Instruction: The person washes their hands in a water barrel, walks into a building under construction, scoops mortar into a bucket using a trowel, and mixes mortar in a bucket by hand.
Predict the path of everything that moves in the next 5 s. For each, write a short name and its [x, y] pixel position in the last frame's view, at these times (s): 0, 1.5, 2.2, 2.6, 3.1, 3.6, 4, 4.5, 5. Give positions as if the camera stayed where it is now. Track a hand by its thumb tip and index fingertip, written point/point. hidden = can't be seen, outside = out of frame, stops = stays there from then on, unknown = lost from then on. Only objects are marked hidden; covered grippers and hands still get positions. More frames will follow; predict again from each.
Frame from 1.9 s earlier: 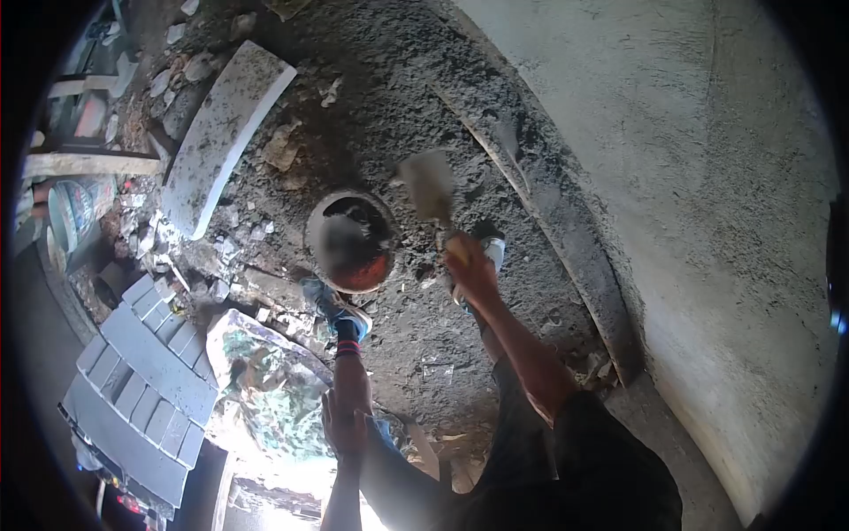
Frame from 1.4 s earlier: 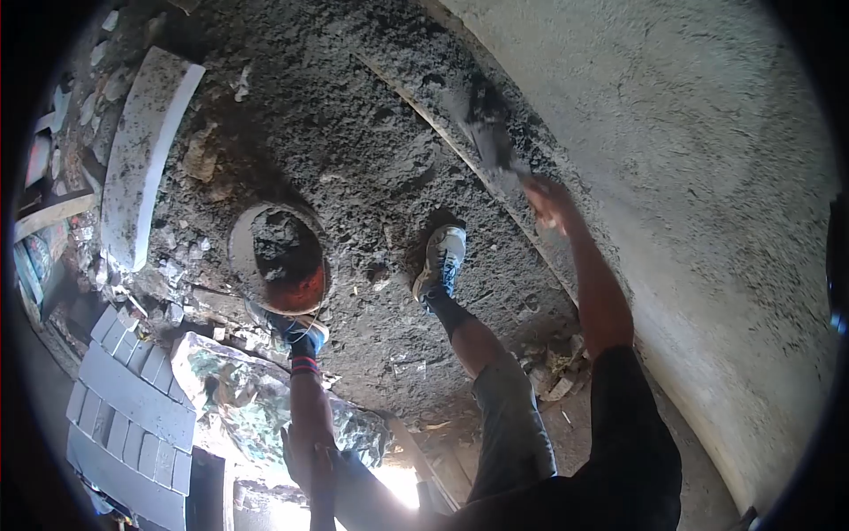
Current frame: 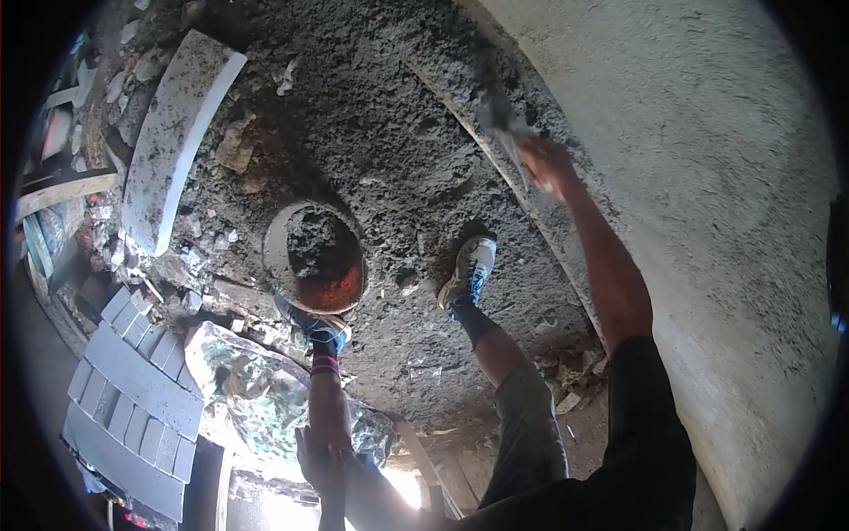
wooden-handled trowel: [501, 127] [423, 76] [329, 204] [419, 123] [396, 37] [331, 236] [367, 152] [415, 132] outside
left hand: [332, 442]/[306, 425] [329, 443]/[305, 425] [304, 446]/[280, 428] [298, 446]/[276, 426] [278, 441]/[258, 421] [288, 445]/[265, 424] [272, 434]/[251, 413] [259, 431]/[241, 412] [239, 414]/[231, 401]
right hand: [524, 138]/[519, 134] [447, 95]/[447, 96] [381, 274]/[387, 247] [428, 162]/[434, 163] [414, 47]/[409, 55] [369, 310]/[381, 275] [379, 212]/[399, 196] [436, 169]/[448, 160] outside/[336, 13]

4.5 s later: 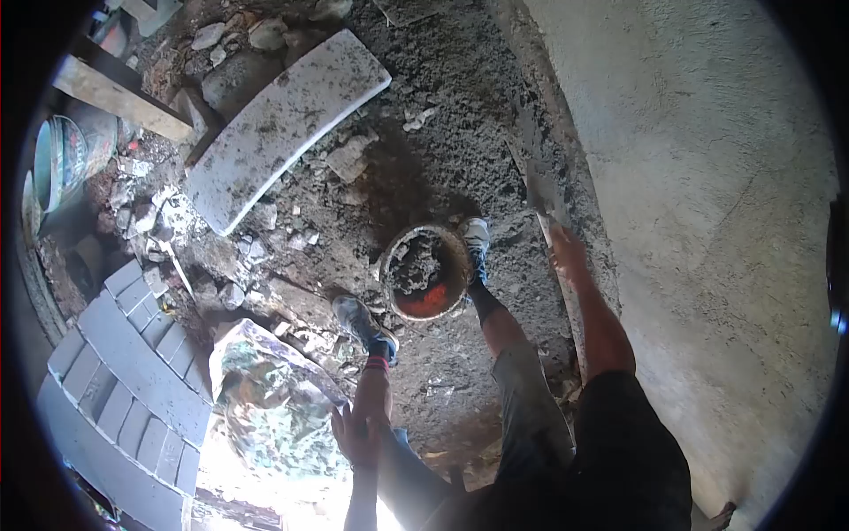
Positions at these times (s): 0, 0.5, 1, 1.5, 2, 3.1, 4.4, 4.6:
wooden-handled trowel: [541, 202] [480, 65] [492, 98] [486, 223] [501, 105] [464, 193] [454, 265] [473, 262]
left hand: [367, 420]/[346, 403] [380, 396]/[354, 388] [383, 413]/[355, 398] [377, 419]/[357, 404] [414, 397]/[387, 387] [413, 402]/[388, 392] [386, 421]/[362, 409] [390, 424]/[365, 413]
right hand: [555, 226]/[554, 222] [489, 81]/[487, 92] [508, 140]/[511, 132] [503, 270]/[514, 252] [522, 117]/[518, 125] [514, 227]/[514, 209] [506, 306]/[507, 283] [491, 309]/[497, 292]

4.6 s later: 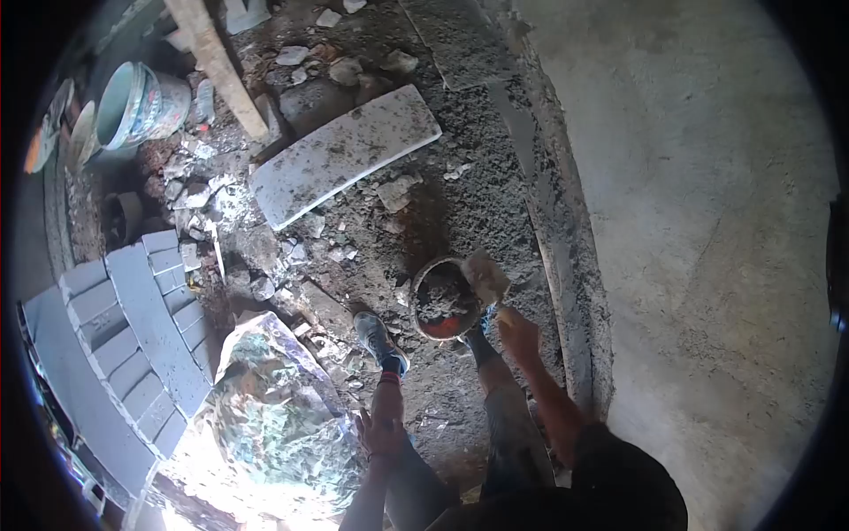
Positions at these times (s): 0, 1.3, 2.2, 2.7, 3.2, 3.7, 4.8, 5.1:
wooden-handled trowel: [490, 285] [446, 309] [305, 204] [278, 168] [276, 150] stops
small red mortar bucket: [447, 299] [443, 298] [301, 192] [275, 155] [279, 143] stops
left hand: [397, 416]/[375, 404] [399, 431]/[377, 419] [318, 491]/[320, 485] [223, 464]/[233, 454] [169, 396]/[179, 384] [144, 353]/[152, 348] [93, 288]/[102, 292] [87, 275]/[95, 280]
right hand: [501, 320]/[507, 307] [433, 350]/[435, 331] [273, 235]/[282, 207] [250, 195]/[223, 168] [297, 299]/[310, 276] [204, 259]/[216, 245] [92, 148]/[98, 142] [118, 153]/[121, 149]

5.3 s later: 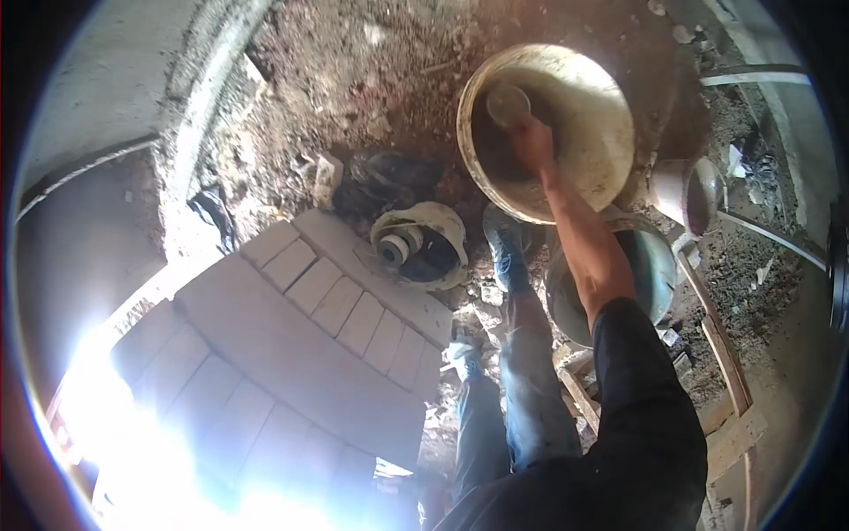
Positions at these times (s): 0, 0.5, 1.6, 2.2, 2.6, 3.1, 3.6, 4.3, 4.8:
translucent plastic cup: [508, 106] [645, 500] [536, 488] [573, 496] [632, 522] hidden hidden hidden hidden
left hand: [446, 484]/[443, 478] [407, 492]/[408, 483] [408, 504]/[402, 492] [417, 505]/[415, 494] [411, 505]/[410, 495] [419, 498]/[417, 487] [441, 496]/[435, 484] [468, 495]/[460, 478] [459, 491]/[452, 475]
right hand: [511, 123]/[511, 120] [615, 488]/[636, 489] [546, 477]/[539, 473] [555, 489]/[571, 486] [579, 528]/[623, 508] [553, 466]/[568, 465] [557, 447]/[563, 446] [546, 437]/[547, 435] [552, 437]/[543, 442]

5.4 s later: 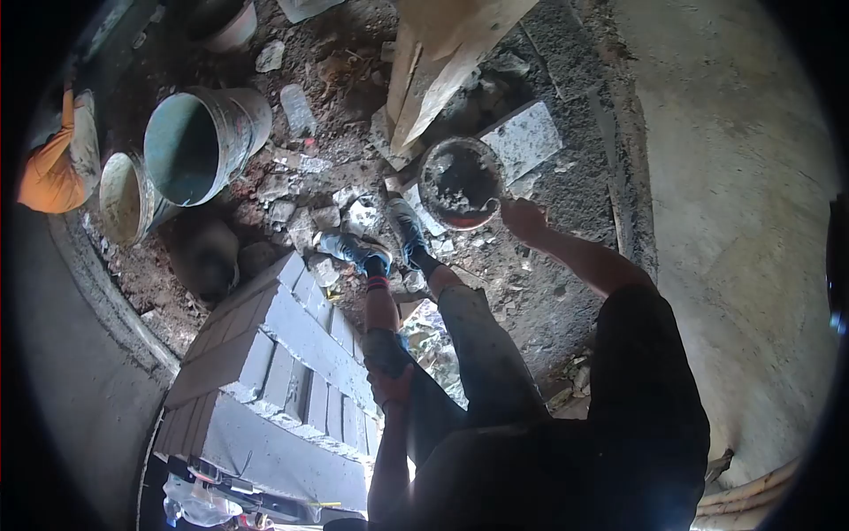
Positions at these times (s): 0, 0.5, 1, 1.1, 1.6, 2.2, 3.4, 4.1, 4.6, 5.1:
wooden-handled trowel: [483, 202] [457, 188] [476, 178] [478, 171] [467, 169] [464, 211] [459, 180] [483, 189] [467, 187] [462, 215]
small red mortar bucket: [460, 182] [460, 182] [460, 182] [460, 182] [460, 182] [468, 200] [467, 179] [462, 179] [465, 182] [465, 203]
right hand: [507, 206]/[510, 197] [455, 207]/[450, 200] [484, 209]/[484, 209] [486, 180]/[488, 178] [471, 188]/[475, 180] [467, 223]/[473, 229] [463, 188]/[467, 179] [487, 202]/[490, 186] [466, 199]/[471, 187] [454, 232]/[459, 227]

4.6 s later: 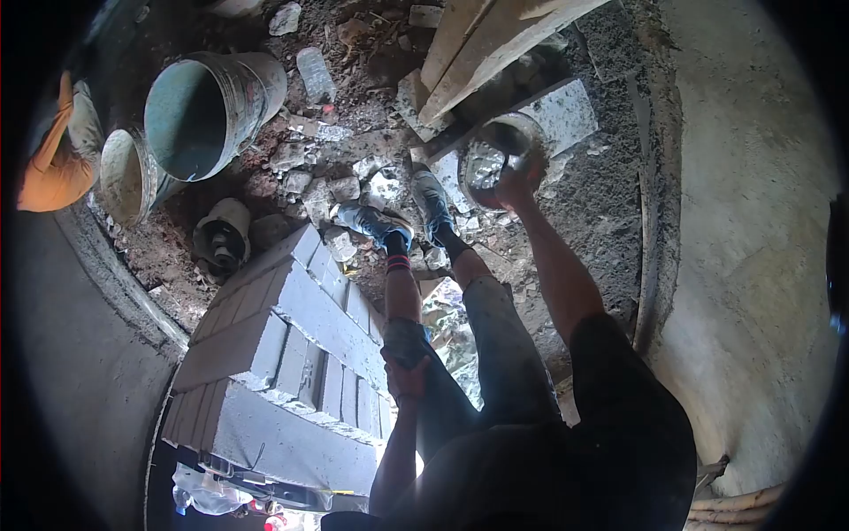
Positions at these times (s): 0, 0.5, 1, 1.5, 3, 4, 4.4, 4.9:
wooden-handled trowel: [503, 165] [497, 195] [534, 171] [519, 190] [493, 164] [513, 154] [503, 167] [520, 176]
small red mortar bucket: [503, 161] [503, 183] [509, 182] [503, 177] [497, 154] stops
right hand: [502, 178]/[507, 165] [488, 214]/[493, 208] [541, 200]/[543, 185] [510, 196]/[503, 207] [493, 172]/[485, 178] [518, 173]/[526, 158] [498, 189]/[506, 169] [525, 195]/[529, 178]

